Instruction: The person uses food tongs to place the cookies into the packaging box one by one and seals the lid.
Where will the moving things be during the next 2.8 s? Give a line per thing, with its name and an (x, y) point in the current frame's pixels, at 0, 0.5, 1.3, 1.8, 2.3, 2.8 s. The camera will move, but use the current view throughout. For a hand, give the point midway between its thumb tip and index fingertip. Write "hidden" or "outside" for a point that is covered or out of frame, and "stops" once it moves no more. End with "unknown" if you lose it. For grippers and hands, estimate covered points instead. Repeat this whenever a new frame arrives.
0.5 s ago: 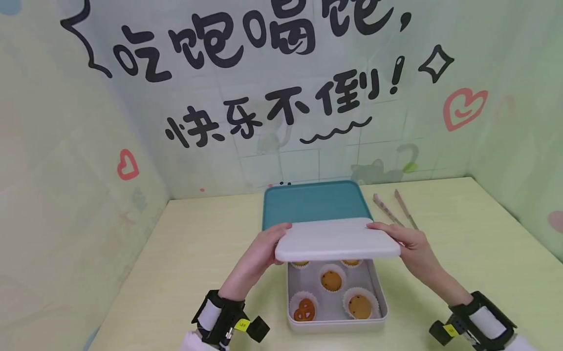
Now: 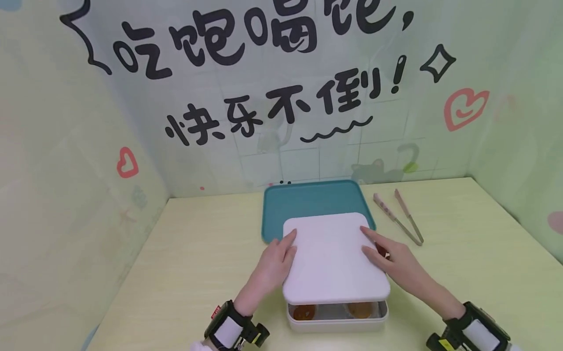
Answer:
white square box lid: (333, 256) (334, 272) (333, 275) (333, 276) (332, 276) hidden
left hand: (291, 236) (294, 249) stops
right hand: (355, 236) (353, 249) (354, 252) stops

